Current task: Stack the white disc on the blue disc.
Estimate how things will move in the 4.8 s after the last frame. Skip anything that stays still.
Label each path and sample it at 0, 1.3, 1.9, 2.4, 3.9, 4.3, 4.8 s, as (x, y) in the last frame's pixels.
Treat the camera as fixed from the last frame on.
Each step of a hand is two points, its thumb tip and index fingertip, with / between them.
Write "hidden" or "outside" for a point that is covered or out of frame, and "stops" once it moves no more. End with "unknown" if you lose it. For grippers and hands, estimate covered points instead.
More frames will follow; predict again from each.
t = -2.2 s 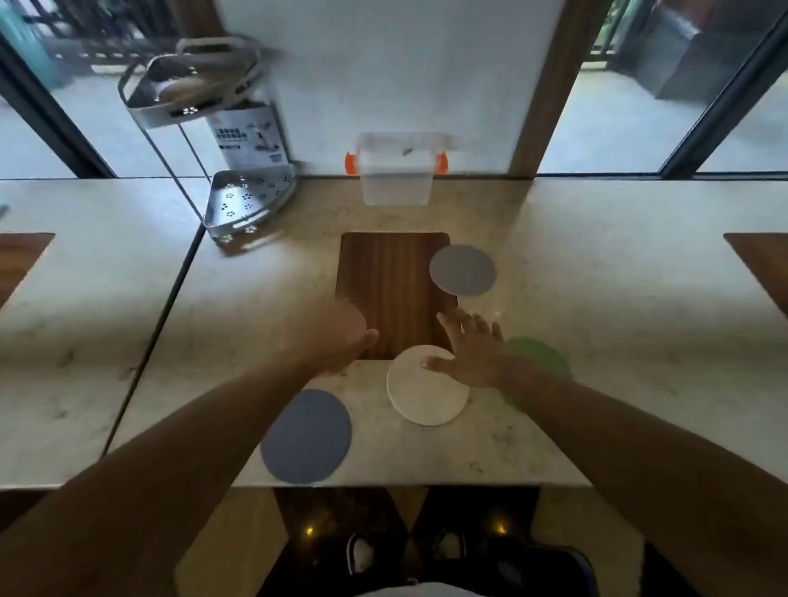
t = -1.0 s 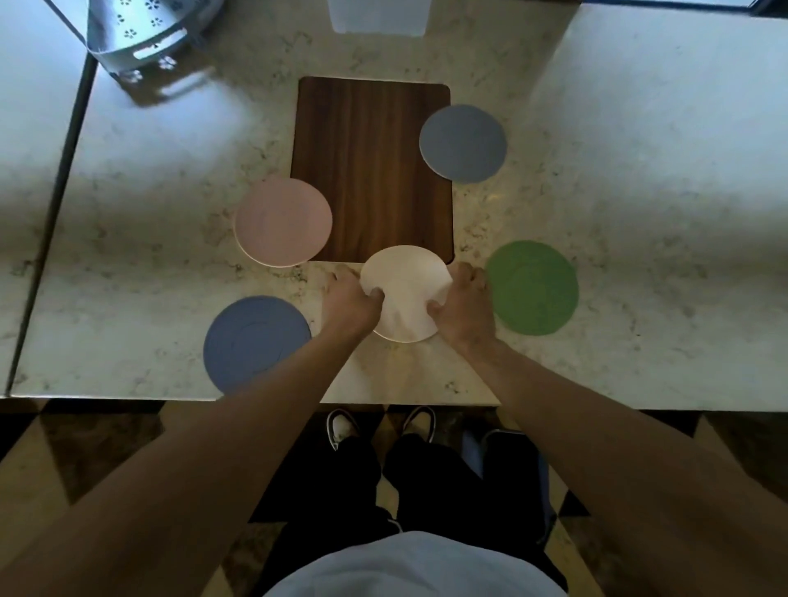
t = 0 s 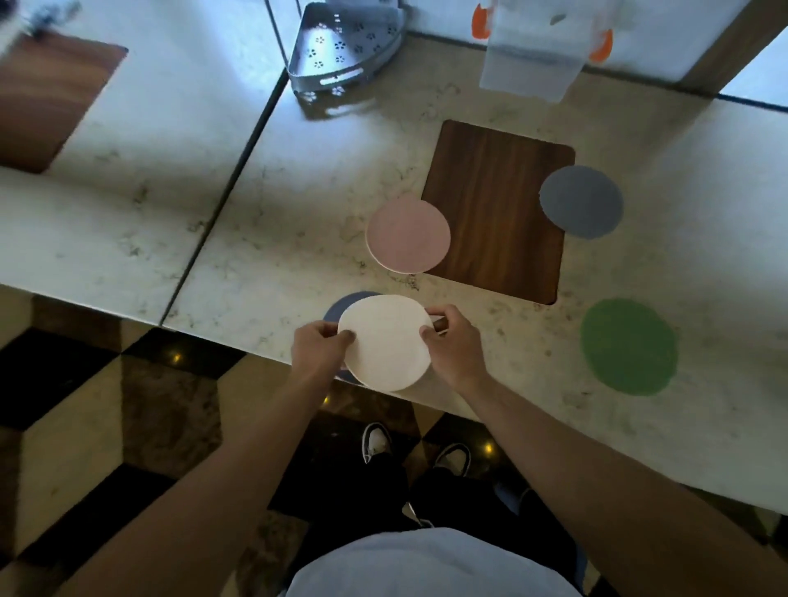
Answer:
white disc: (385, 342) (363, 336) (363, 337) (464, 330) (629, 342) (622, 344) (590, 294)
left hand: (350, 331)/(347, 329) (328, 332)/(317, 329) (326, 329)/(318, 323) (425, 306)/(429, 298) (605, 318)/(592, 312) (605, 314)/(590, 303) (566, 261)/(557, 260)
right hand: (422, 323)/(427, 310) (404, 321)/(405, 306) (403, 321)/(410, 313) (507, 321)/(513, 318) (678, 351)/(679, 354) (664, 354)/(672, 354) (636, 295)/(638, 290)

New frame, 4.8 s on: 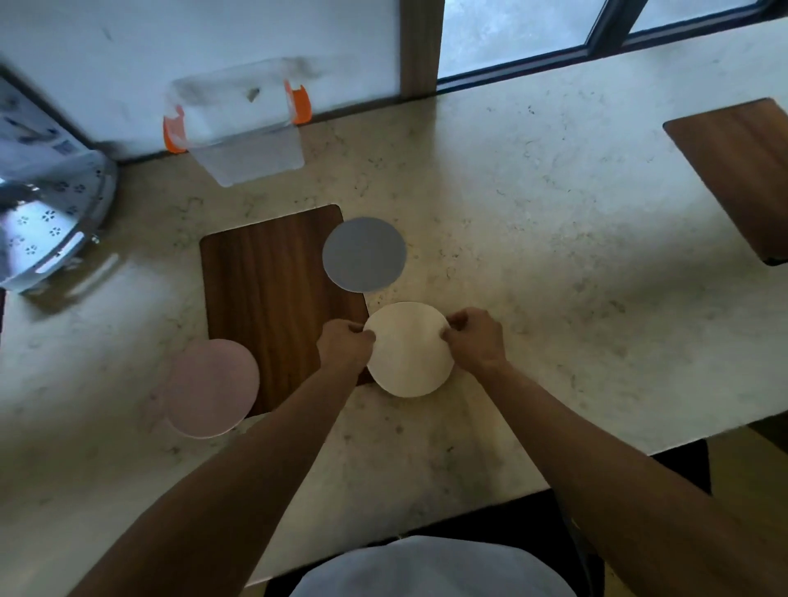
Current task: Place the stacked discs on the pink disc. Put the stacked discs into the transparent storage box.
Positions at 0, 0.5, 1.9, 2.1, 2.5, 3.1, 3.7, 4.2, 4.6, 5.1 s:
white disc: (409, 348) (365, 258) (352, 245) (328, 262) (227, 344) (174, 394) (182, 393) (182, 392) (180, 393) (185, 362)
left hand: (370, 331)/(366, 330) (336, 251)/(328, 250) (322, 251)/(322, 247) (297, 263)/(292, 259) (195, 344)/(197, 336) (152, 389)/(160, 380) (161, 390)/(161, 397) (174, 382)/(170, 388) (166, 385)/(165, 391) (166, 353)/(167, 346)
right hand: (445, 330)/(448, 320) (402, 239)/(406, 236) (386, 234)/(391, 229) (362, 245)/(370, 238) (271, 315)/(284, 304) (236, 362)/(248, 349) (241, 364)/(254, 366) (239, 369)/(249, 376) (244, 362)/(238, 370) (248, 328)/(256, 325)

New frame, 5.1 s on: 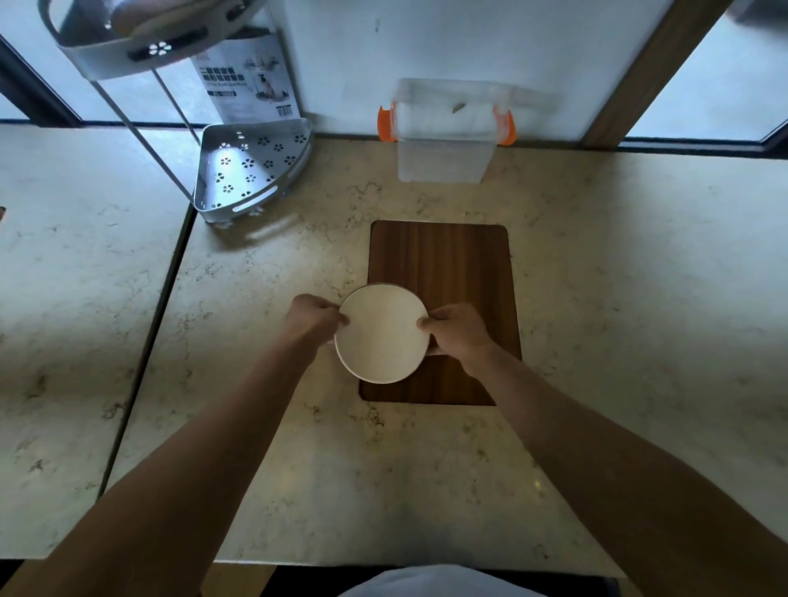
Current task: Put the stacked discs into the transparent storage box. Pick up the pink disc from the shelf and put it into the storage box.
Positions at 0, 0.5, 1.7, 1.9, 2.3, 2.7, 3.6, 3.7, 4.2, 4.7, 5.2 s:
white disc: (382, 334) (436, 225) (438, 134) (436, 139) (436, 138) (436, 138) (455, 125) stops
pink Exquisite discs with hanging tabs: (154, 12) (154, 12) (154, 12) (154, 12) (154, 12) (154, 12) (154, 12) (154, 12) (154, 12) (199, 33) (209, 10)
left hand: (344, 317)/(345, 311) (402, 206)/(397, 201) (409, 100)/(412, 95) (407, 106)/(409, 99) (409, 107)/(410, 100) (414, 99)/(409, 96) (324, 60)/(318, 61) (293, 55)/(291, 60) (169, 32)/outside (173, 25)/(179, 14) outside
right hand: (422, 319)/(424, 317) (488, 210)/(490, 207) (483, 101)/(482, 98) (477, 107)/(478, 104) (476, 99)/(480, 98) (478, 92)/(480, 91) (389, 56)/(387, 52) (362, 48)/(360, 48) outside/(231, 50) outside/(221, 27) outside

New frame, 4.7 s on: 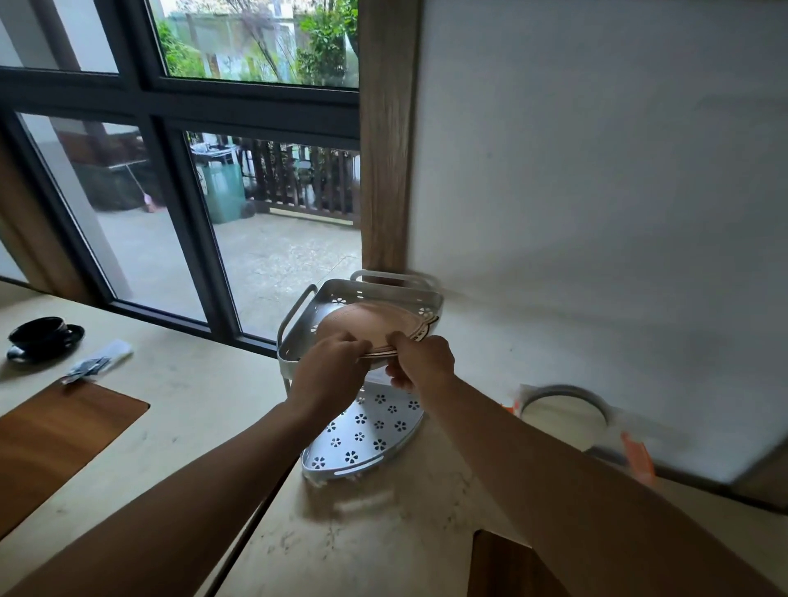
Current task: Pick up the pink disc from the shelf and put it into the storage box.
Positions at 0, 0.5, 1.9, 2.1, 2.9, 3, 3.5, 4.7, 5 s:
pink Exquisite discs with hanging tabs: (369, 327) (387, 324) (614, 451) (603, 455) (571, 423) (566, 410) (559, 419) (553, 430) (553, 429)
left hand: (368, 355)/(374, 345) (388, 353)/(377, 329) (615, 440)/(619, 439) (603, 442)/(599, 438) (558, 390)/(551, 385) (552, 382)/(546, 375) (543, 399)/(542, 395) (539, 399)/(535, 393) (539, 400)/(536, 392)
right hand: (391, 334)/(398, 350) (395, 304)/(393, 315) (721, 459)/(708, 418) (699, 449)/(689, 421) (649, 413)/(635, 396) (640, 403)/(630, 388) (618, 416)/(620, 414) (613, 418)/(613, 416) (610, 419)/(618, 405)

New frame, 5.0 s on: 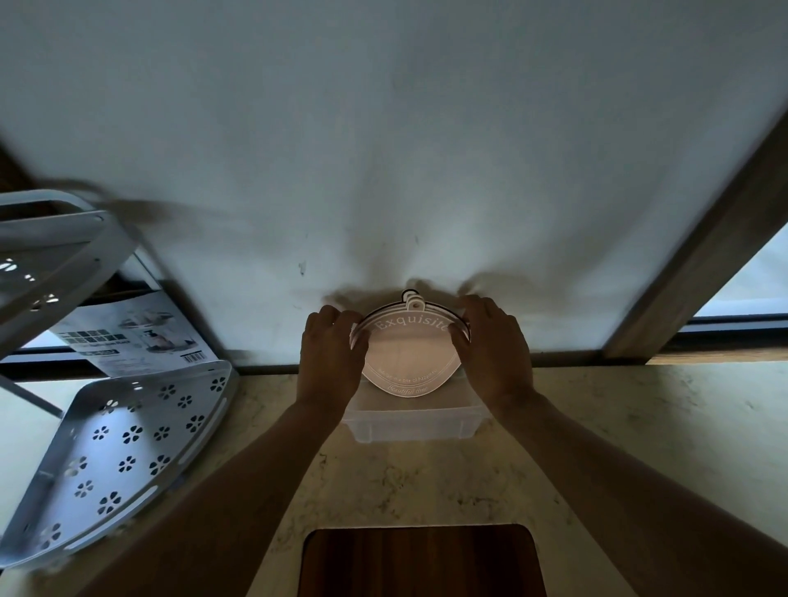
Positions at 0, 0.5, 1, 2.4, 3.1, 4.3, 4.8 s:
right hand: (455, 327)/(462, 306) (421, 311)/(426, 298) (415, 300)/(424, 299) (440, 318)/(445, 309) (441, 342)/(444, 321) (439, 328)/(439, 314) (441, 327)/(444, 316)

